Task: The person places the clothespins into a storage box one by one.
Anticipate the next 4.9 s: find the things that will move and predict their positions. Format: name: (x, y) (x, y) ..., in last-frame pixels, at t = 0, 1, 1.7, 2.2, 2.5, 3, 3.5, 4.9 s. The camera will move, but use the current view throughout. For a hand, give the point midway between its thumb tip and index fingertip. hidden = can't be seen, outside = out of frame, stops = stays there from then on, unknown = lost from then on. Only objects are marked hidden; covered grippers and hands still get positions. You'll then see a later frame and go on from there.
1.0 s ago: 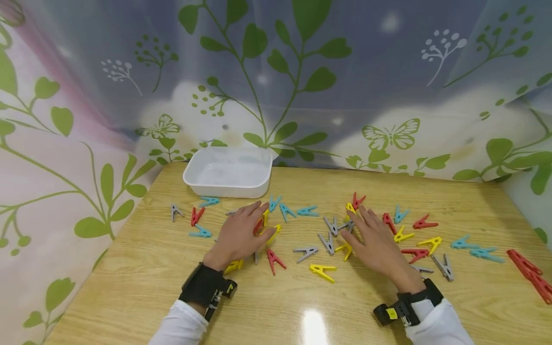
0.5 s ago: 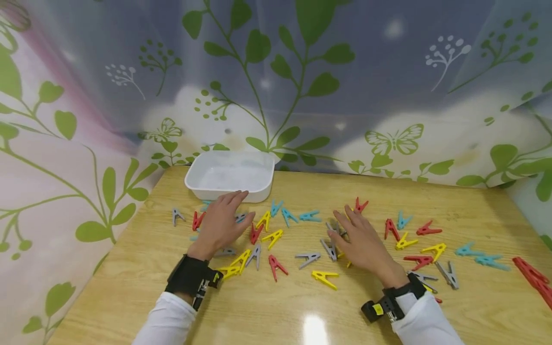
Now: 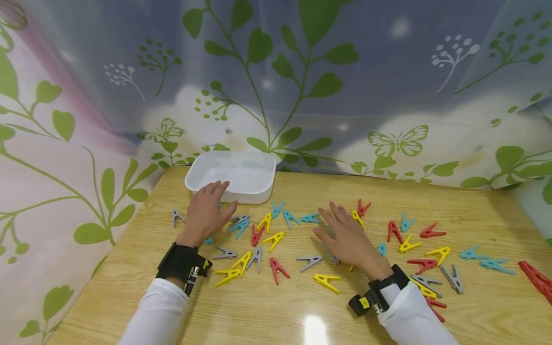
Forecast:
white plastic storage box: (231, 175) (234, 177) (261, 179) (276, 181) (288, 181) (303, 182) stops
left hand: (235, 193) (232, 193) (257, 196) (274, 198) (286, 199) (302, 199) (282, 175) (267, 168)

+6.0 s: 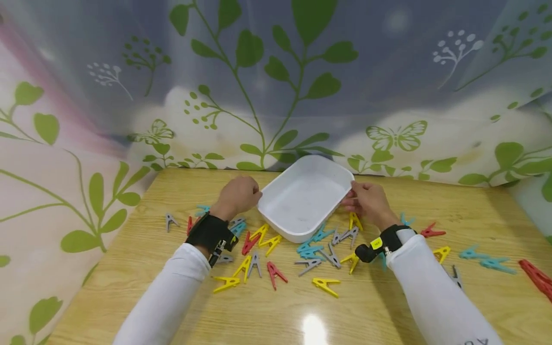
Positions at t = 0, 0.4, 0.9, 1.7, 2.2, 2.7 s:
left hand: (258, 196) (264, 206) (272, 214) (266, 206) (282, 179) (284, 178)
right hand: (347, 186) (346, 178) (344, 172) (352, 169) (365, 180) (372, 188)

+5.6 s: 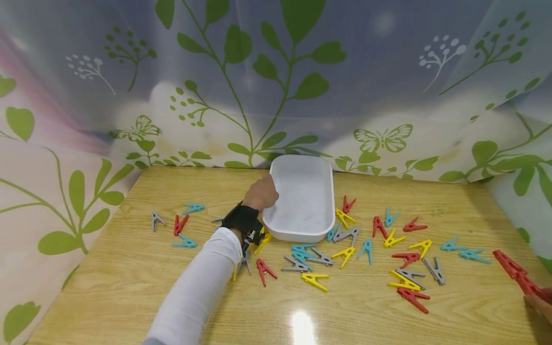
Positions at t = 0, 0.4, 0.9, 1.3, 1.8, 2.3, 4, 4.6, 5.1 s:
red clothespin: hidden (514, 261) (407, 211) (342, 197) (310, 197) (309, 214) stops

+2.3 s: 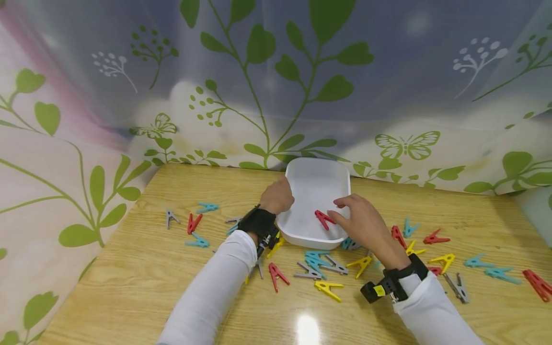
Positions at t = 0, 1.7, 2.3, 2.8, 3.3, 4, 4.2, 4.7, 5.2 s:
red clothespin: (538, 284) (540, 282) hidden hidden hidden (375, 201) (351, 197) (333, 198) (329, 213)
right hand: (329, 207) (518, 263) unknown

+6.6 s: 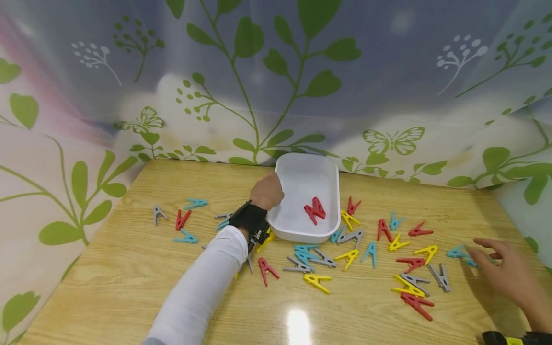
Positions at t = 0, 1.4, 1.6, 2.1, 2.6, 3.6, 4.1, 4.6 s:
blue clothespin: (471, 262) (435, 231) (410, 221) (341, 197) (310, 201) (290, 222) stops
right hand: (460, 239) (434, 235) (408, 224) (346, 202) (317, 202) (387, 205) (440, 222) (449, 235)

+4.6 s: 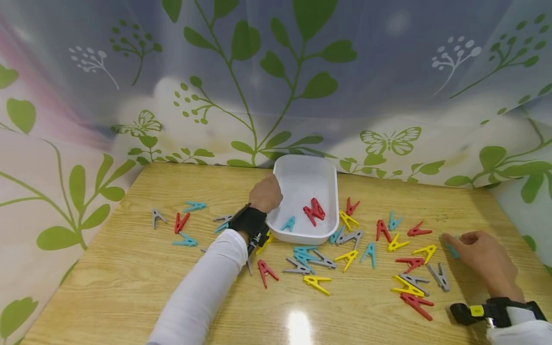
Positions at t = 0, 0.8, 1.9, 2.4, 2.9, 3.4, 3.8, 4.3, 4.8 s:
blue clothespin: (453, 250) (446, 237) (316, 223) (310, 230) stops
right hand: (448, 234) (436, 227) (314, 205) (327, 198) (355, 197) (406, 207) (415, 223) (415, 228) (410, 222)

